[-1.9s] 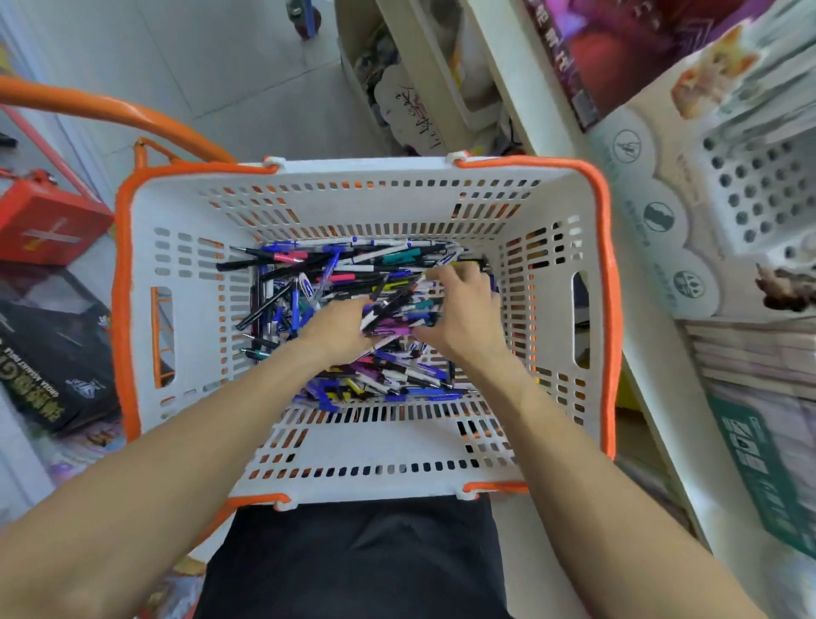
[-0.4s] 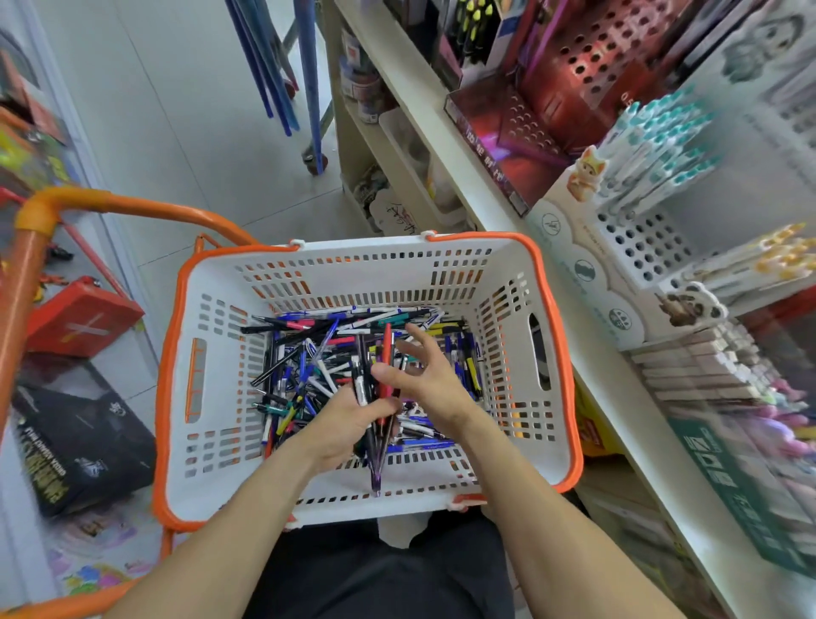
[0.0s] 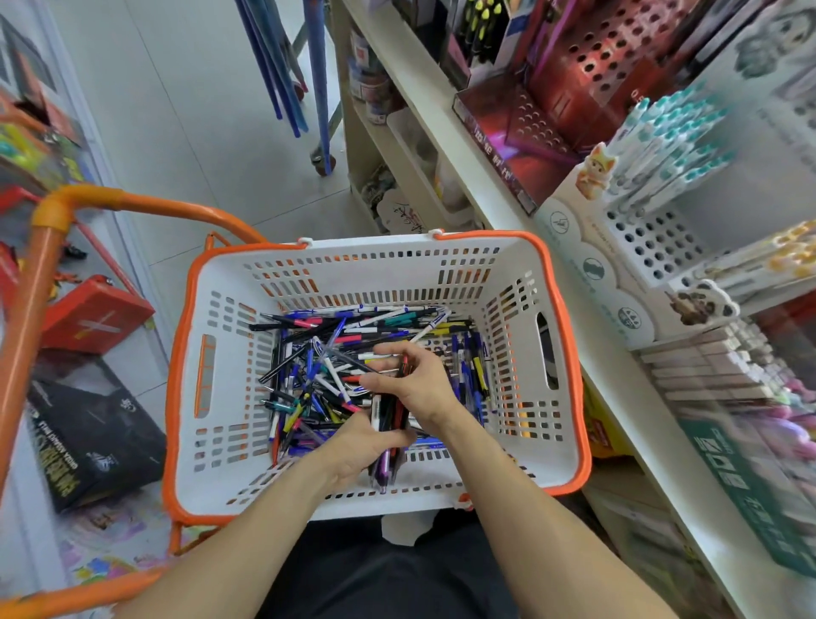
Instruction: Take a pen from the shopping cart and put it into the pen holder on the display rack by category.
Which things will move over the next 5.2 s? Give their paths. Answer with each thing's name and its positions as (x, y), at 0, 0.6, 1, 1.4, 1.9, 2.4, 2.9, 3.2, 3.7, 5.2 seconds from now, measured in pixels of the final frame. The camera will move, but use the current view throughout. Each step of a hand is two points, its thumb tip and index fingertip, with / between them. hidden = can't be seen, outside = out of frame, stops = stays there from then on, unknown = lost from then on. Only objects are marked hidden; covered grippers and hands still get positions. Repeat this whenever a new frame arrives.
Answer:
bunch of assorted pens: (386, 424) (346, 396) (365, 388) (394, 393) (390, 415) (413, 420) (704, 525) outside outside outside
pink pen with black grip: hidden hidden hidden hidden hidden hidden (711, 557) outside outside hidden
red pen: (375, 367) (349, 374) (379, 365) hidden hidden hidden hidden hidden outside outside
purple pen with black grip: hidden hidden hidden hidden hidden hidden (676, 497) outside hidden outside
left hand: (417, 441)/(408, 436) (377, 396)/(369, 414) (396, 391)/(385, 394) (419, 412)/(416, 409) (419, 429)/(416, 431) (437, 438)/(431, 429) (736, 570)/(725, 547) outside outside outside
right hand: (362, 383)/(373, 356) (421, 330)/(426, 335) (386, 392)/(406, 400) (415, 301)/(413, 330) (379, 354)/(383, 361) (396, 382)/(402, 372) (714, 462)/(731, 428) outside outside outside

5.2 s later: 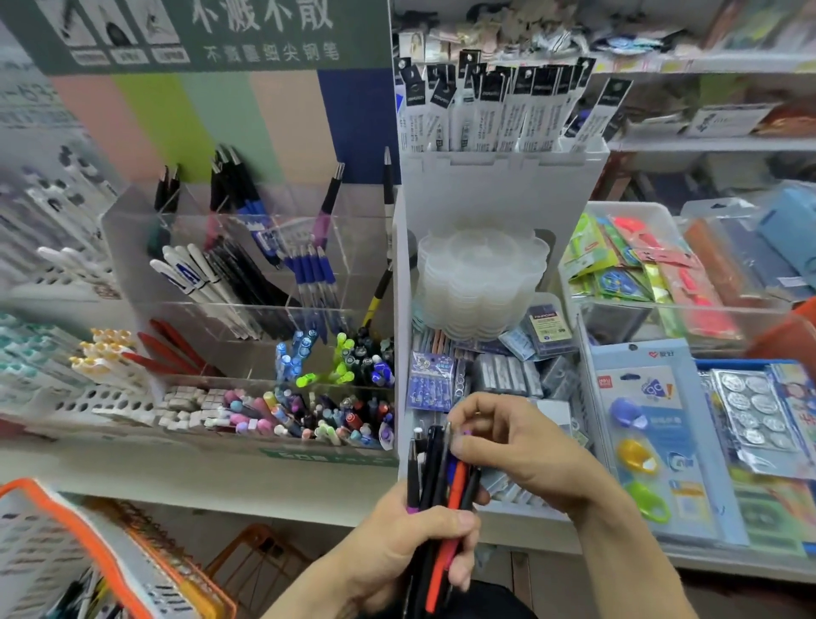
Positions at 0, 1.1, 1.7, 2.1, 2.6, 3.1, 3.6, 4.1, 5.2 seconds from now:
bunch of assorted pens: (436, 517) (403, 481) (439, 543) (426, 556) (383, 509) (390, 562) (375, 599) (344, 596) outside
purple pen with black grip: hidden hidden hidden hidden hidden hidden hidden (409, 487) outside
pink pen with black grip: hidden hidden hidden hidden hidden (414, 570) outside (365, 606) hidden
red pen: (447, 530) (411, 478) (447, 562) (432, 556) (417, 561) (403, 566) (400, 566) hidden hidden
clear pen with blue grip: hidden hidden hidden hidden hidden (378, 517) (373, 551) (333, 547) hidden
purple pen with black grip: (413, 508) hidden hidden (405, 531) (385, 535) (364, 539) (350, 582) (319, 594) (386, 596)
left hand: (488, 522)/(488, 501) (415, 440)/(439, 442) (495, 524)/(479, 547) (475, 524)/(460, 542) (404, 468)/(431, 478) (435, 539)/(447, 528) (423, 594)/(438, 584) (383, 570)/(409, 531) (456, 601)/(457, 597)
right hand: (447, 445)/(446, 433) (431, 524)/(425, 527) (421, 468)/(418, 449) (511, 375)/(514, 379) (375, 569)/(408, 559) (416, 475)/(423, 458) (412, 535)/(413, 499) (425, 522)/(447, 515) (401, 492)/(398, 485)

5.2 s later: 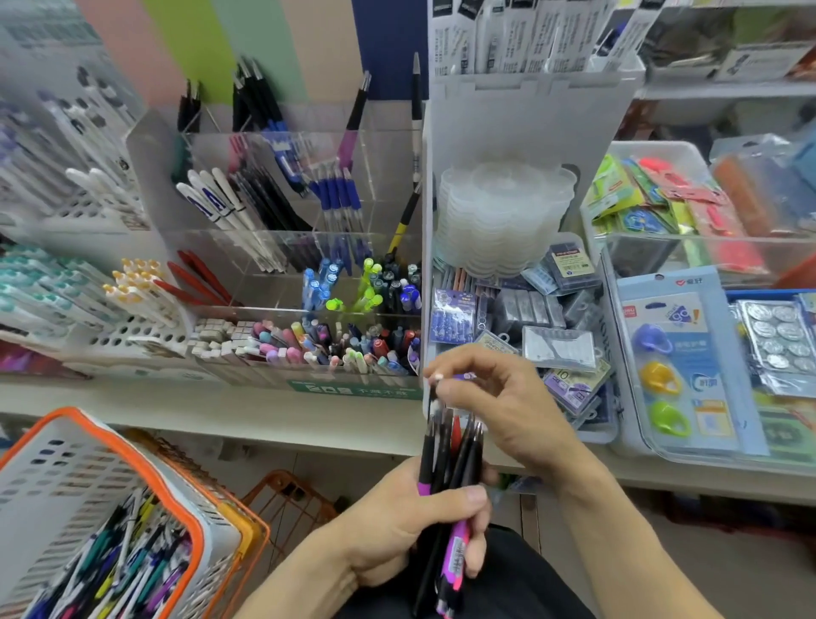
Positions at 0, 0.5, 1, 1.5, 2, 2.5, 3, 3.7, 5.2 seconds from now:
bunch of assorted pens: (446, 508) (397, 488) (388, 465) (435, 475) (420, 459) (405, 454) (323, 438) (195, 398) (292, 288)
purple pen with black grip: (459, 530) (416, 498) (441, 490) (467, 482) (466, 464) (452, 463) (366, 447) (250, 385) (322, 127)
pink pen with black grip: hidden (423, 502) (440, 495) (456, 487) (452, 466) (438, 464) (346, 452) (230, 398) (326, 294)
red pen: hidden hidden hidden (438, 456) (431, 436) (409, 440) (326, 411) (196, 373) (292, 273)
white pen with black grip: (433, 421) (420, 373) (388, 469) (427, 479) (411, 468) (389, 452) (310, 433) (176, 399) (289, 289)
clear pen with blue grip: hidden hidden hidden (418, 438) (399, 431) (380, 425) (309, 414) (170, 383) (276, 277)
purple pen with black grip: (425, 488) (373, 479) (389, 473) (404, 467) (379, 458) (361, 453) (291, 434) (156, 405) (266, 295)
left hand: (492, 489)/(491, 489) (430, 457)/(444, 443) (432, 436)/(436, 426) (463, 449)/(488, 447) (438, 445)/(458, 421) (417, 438)/(433, 416) (350, 443)/(360, 406) (212, 396)/(226, 356) (320, 267)/(337, 270)
right hand: (439, 391)/(434, 388) (491, 363)/(483, 357) (406, 491)/(407, 500) (422, 424)/(415, 426) (418, 413)/(425, 415) (397, 401)/(404, 401) (323, 393)/(345, 362) (231, 354)/(244, 326) (330, 87)/(319, 72)

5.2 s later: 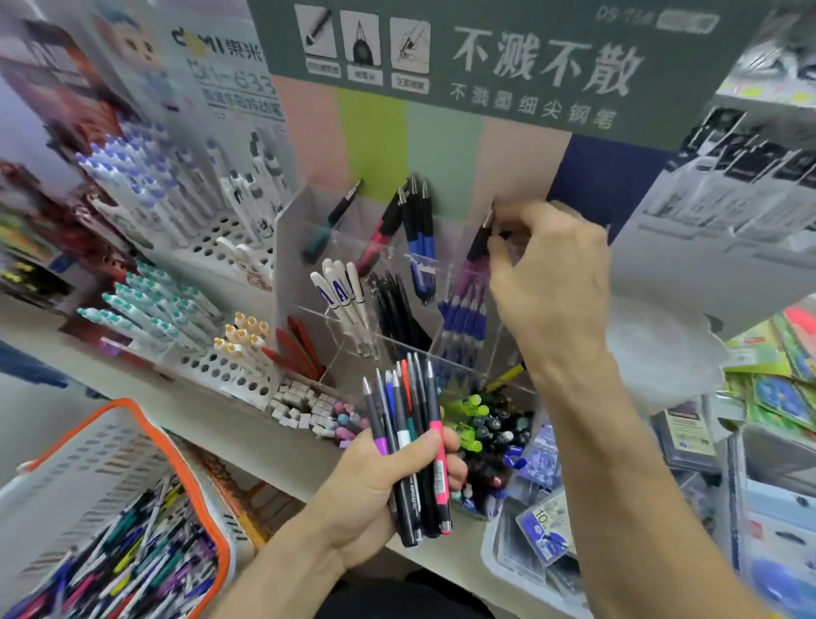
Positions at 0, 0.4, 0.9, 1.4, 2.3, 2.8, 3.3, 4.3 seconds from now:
bunch of assorted pens: (409, 447) (421, 428) (389, 410) (330, 374) (345, 312) (358, 335) (347, 350) (354, 361)
pink pen with black grip: (437, 449) (446, 433) (425, 420) (409, 175) (384, 214) (373, 231) stops
slim black pen: hidden hidden hidden hidden (374, 307) (451, 299) (430, 296) hidden
red pen: (412, 428) (422, 407) (405, 384) hidden hidden (381, 333) (379, 340) (374, 353)
white pen with black grip: (405, 447) (418, 425) (392, 401) (335, 372) (350, 312) hidden hidden (364, 351)
clear pen with blue grip: (395, 428) (405, 407) (384, 383) (323, 355) (337, 292) (352, 322) (343, 326) (355, 338)
purple pen with black grip: (381, 447) (392, 428) (365, 405) (311, 377) (320, 318) (340, 341) (329, 345) (337, 353)
left hand: (445, 434)/(459, 438) (456, 415)/(469, 421) (428, 395)/(445, 375) (363, 360)/(376, 349) (382, 301)/(403, 316) (391, 318)/(410, 321) (368, 310)/(399, 320) (394, 342)/(404, 342)
right hand: (502, 233)/(493, 211) (502, 228)/(504, 219) (426, 371)/(436, 355) (425, 168)/(442, 129) (380, 245)/(384, 236) (488, 263)/(476, 263) (434, 291)/(452, 243) (470, 279)/(496, 251)

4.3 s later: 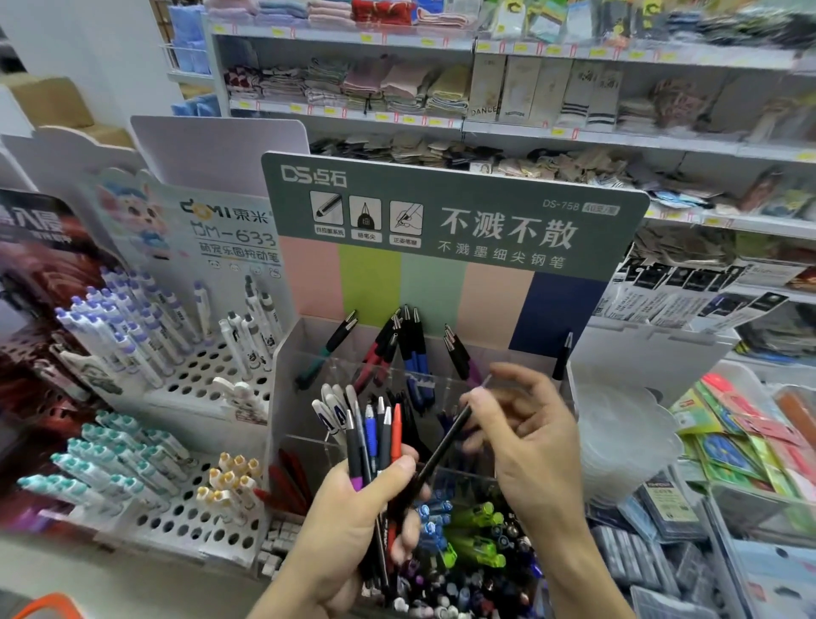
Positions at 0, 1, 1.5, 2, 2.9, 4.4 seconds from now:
bunch of assorted pens: (376, 491) (382, 495) (301, 505) (233, 537) (322, 535) (370, 535)
red pen: (394, 479) (403, 499) (405, 451) (295, 479) hidden (295, 482)
white pen with black grip: (384, 479) (393, 495) (323, 499) (261, 529) (366, 499) (534, 383)
teal pen with black grip: hidden hidden hidden hidden (346, 495) (386, 512)
clear pen with blue grip: (374, 466) (380, 472) (301, 498) (225, 525) (329, 520) (375, 521)
purple pen with black grip: (357, 485) (360, 485) (283, 506) (217, 551) (303, 534) (356, 535)
left hand: (417, 464)/(418, 461) (407, 448)/(422, 471) (316, 458)/(345, 475) (242, 498)/(263, 487) (353, 507)/(372, 495) (412, 510)/(416, 494)
right hand: (476, 393)/(492, 366) (411, 430)/(406, 428) (433, 416)/(440, 400) (296, 459)/(292, 438) (375, 444)/(365, 443) (551, 350)/(564, 331)

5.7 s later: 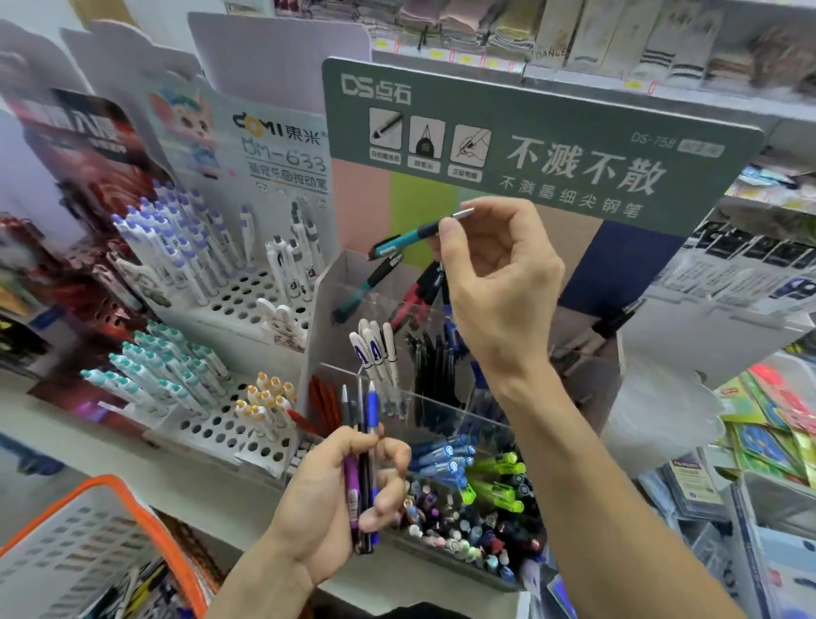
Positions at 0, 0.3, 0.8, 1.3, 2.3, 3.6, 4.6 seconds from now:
bunch of assorted pens: (362, 466) (359, 462) (358, 461) (390, 473) (417, 477) hidden hidden
teal pen with black grip: (418, 235) (355, 289) (362, 286) stops
clear pen with blue grip: (372, 459) (373, 452) (386, 435) (442, 455) (490, 396) stops
slim black pen: (362, 462) (359, 460) (365, 448) (400, 461) (442, 451) (459, 369) hidden
purple pen with black grip: (351, 470) (345, 471) (345, 455) (382, 469) (405, 484) (421, 434) (543, 308)
left hand: (382, 433)/(405, 460) (386, 432)/(399, 448) (388, 416)/(410, 419) (427, 439)/(448, 451) (440, 438)/(473, 445) (425, 441)/(452, 428) (442, 437)/(446, 433)
right hand: (451, 225)/(464, 214) (373, 241)/(377, 238) (407, 338)/(405, 318) (485, 398)/(483, 386) (501, 388)/(499, 371) (464, 363)/(460, 330) (547, 290)/(555, 270)

